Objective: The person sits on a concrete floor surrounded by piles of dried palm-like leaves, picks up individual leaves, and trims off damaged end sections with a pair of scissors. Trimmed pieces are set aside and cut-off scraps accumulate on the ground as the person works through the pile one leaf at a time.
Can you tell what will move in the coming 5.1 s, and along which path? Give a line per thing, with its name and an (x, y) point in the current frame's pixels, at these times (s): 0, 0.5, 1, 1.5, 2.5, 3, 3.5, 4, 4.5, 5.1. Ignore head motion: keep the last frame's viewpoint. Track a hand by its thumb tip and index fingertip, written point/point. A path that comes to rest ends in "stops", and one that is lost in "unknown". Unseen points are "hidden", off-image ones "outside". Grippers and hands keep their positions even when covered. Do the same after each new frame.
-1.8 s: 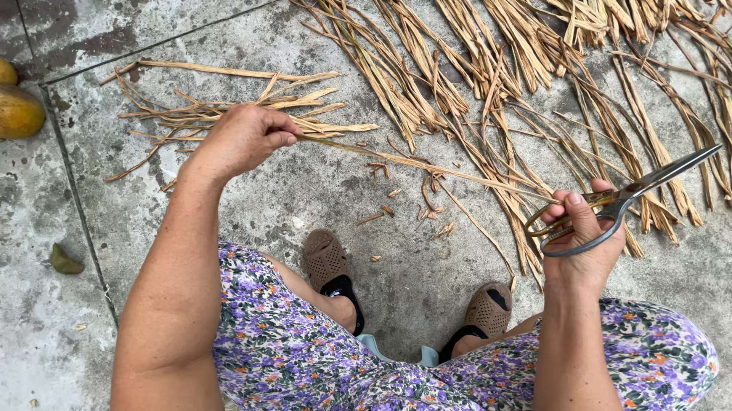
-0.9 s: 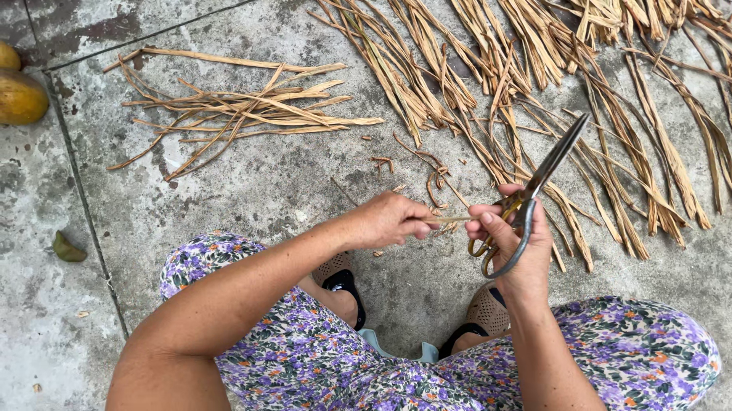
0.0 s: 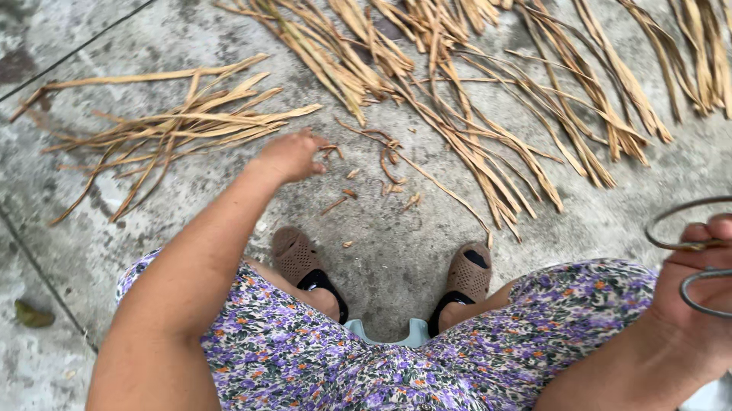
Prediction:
metal scissors: (715, 251) outside outside outside outside (718, 178) (651, 154) (592, 146) (562, 134) (558, 138)
bunch of dried leaves: (455, 139) (455, 139) (455, 139) (460, 154) (456, 81) (353, 171) (328, 201) stops
dried leaf with brown tip: hidden hidden hidden hidden hidden hidden hidden hidden (455, 144) (444, 195)
left hand: (324, 172)/(326, 143) (433, 191)/(435, 186) (468, 170)/(488, 152) (449, 186)/(470, 145) (431, 104)/(431, 77) (353, 197)/(351, 135) (359, 186)/(366, 176) (362, 159)/(354, 162) (433, 185)/(437, 180) (432, 220)/(428, 218)
right hand: (720, 239)/(731, 229) outside outside (702, 289)/(699, 246) (704, 226)/(705, 193) (673, 197)/(674, 175) (607, 181)/(609, 154) (549, 173)/(552, 148) (507, 152)/(530, 119) (494, 173)/(520, 130)

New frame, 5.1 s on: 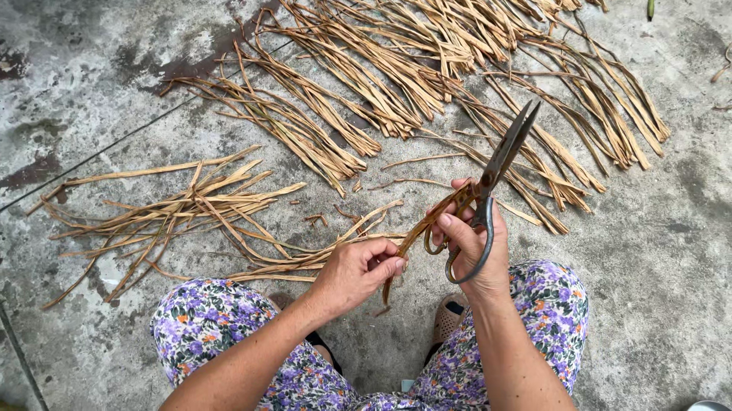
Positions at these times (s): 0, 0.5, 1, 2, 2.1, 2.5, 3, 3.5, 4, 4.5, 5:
metal scissors: (484, 186) (474, 195) (456, 222) (371, 228) (360, 230) (364, 237) (357, 258) (346, 265) (427, 214) (423, 205) (442, 197)
dried leaf with brown tip: (407, 240) (416, 238) (374, 225) (326, 224) (317, 224) (298, 214) (317, 249) (310, 234) (303, 229) (306, 229) (274, 220)
left hand: (401, 263)/(398, 262) (409, 251)/(412, 233) (378, 219)/(384, 213) (312, 206)/(321, 200) (300, 199)/(309, 200) (268, 190)/(280, 188) (341, 215)/(359, 213) (330, 201)/(337, 195) (332, 201)/(339, 193) (332, 222)/(336, 215) (283, 198)/(299, 197)
right hand: (441, 216)/(457, 183) (429, 224)/(449, 192) (432, 261)/(439, 213) (354, 264)/(359, 233) (352, 265)/(351, 240) (346, 266)/(347, 241) (348, 279)/(358, 247) (340, 294)/(345, 253) (400, 238)/(412, 206) (400, 228)/(409, 212) (419, 213)/(422, 205)

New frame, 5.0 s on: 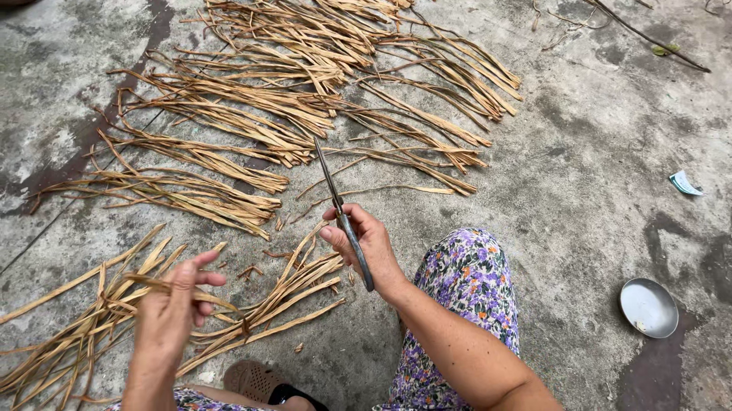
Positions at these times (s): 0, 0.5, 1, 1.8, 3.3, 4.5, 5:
metal scissors: (340, 208) (358, 204) (360, 203) (346, 223) (330, 239) (340, 226) (338, 227)
dried leaf with brown tip: (194, 293) outside (43, 262) hidden (58, 286) stops
long dried leaf: hidden hidden hidden hidden (322, 299) (314, 314) (315, 314)
left hand: (189, 269)/(211, 261) outside (71, 292)/outside (294, 280)/(291, 281) (303, 266)/(304, 250) (296, 273)/(293, 261) (304, 276)/(298, 263)
right hand: (322, 230)/(327, 221) (346, 223)/(342, 214) (347, 221)/(346, 213) (328, 238)/(330, 232) (312, 278)/(315, 239) (310, 264)/(313, 221) (308, 266)/(311, 223)

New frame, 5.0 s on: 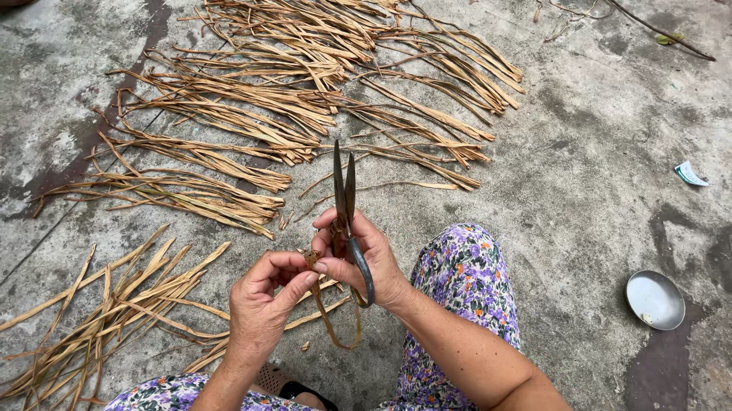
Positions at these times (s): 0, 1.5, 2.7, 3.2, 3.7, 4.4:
metal scissors: (345, 226) (309, 249) (370, 213) (306, 270) (317, 351) (338, 356)
long dried leaf: (325, 314) (328, 314) (341, 233) (236, 269) (193, 287) (207, 285)
left hand: (312, 276)/(306, 263) (287, 248)/(288, 248) (293, 263)/(323, 284) (190, 224)/(203, 216) (99, 219)/(102, 210) (93, 222)/(96, 216)
right hand: (317, 266)/(318, 223) (306, 299)/(313, 243) (338, 243)/(340, 214) (299, 308)/(291, 285) (323, 378)/(312, 354) (345, 364)/(336, 354)

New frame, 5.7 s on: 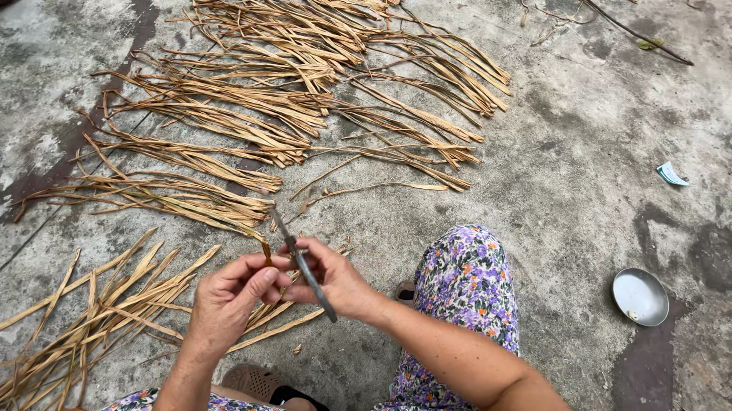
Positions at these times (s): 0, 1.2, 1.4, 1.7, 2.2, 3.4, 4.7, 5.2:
metal scissors: (295, 251) (396, 169) (402, 169) (395, 169) (375, 200) (370, 181) (383, 199) (364, 213)
long dried leaf: (270, 260) outside outside hidden hidden hidden hidden hidden
wide brown dried leaf: hidden hidden hidden hidden hidden (312, 273) (314, 293) (315, 294)
left hand: (271, 274)/(282, 261) outside outside (180, 270)/(171, 266) (296, 277)/(298, 278) (305, 287)/(306, 283) (323, 260)/(321, 234) (313, 256)/(313, 246)
right hand: (285, 297)/(282, 253) (374, 195)/(378, 173) (379, 195)/(381, 173) (375, 198)/(378, 177) (356, 221)/(356, 202) (339, 215)/(346, 182) (336, 235)/(355, 194) (326, 250)/(336, 208)

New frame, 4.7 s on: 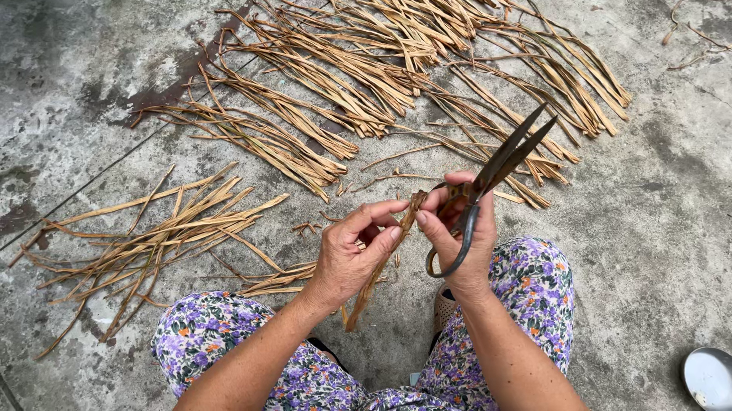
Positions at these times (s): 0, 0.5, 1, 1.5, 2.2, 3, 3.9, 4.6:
metal scissors: (477, 191) (453, 199) (448, 210) (484, 172) (475, 178) (456, 182) (405, 212) (394, 217)
wide brown dried leaf: (381, 263) (382, 264) (382, 272) (410, 268) (403, 244) (409, 253) (390, 258) (383, 260)
left hand: (398, 234)/(403, 208) (390, 227)/(393, 217) (394, 234)/(390, 226) (420, 262)/(413, 245) (409, 251)/(390, 244) (390, 249)/(395, 229) (369, 236)/(367, 229) (361, 240)/(360, 235)
right hand: (417, 213)/(448, 178) (403, 225)/(427, 186) (406, 234)/(421, 195) (444, 226)/(452, 181) (424, 220)/(442, 179) (417, 216)/(428, 179) (382, 228)/(388, 194) (375, 242)/(382, 203)

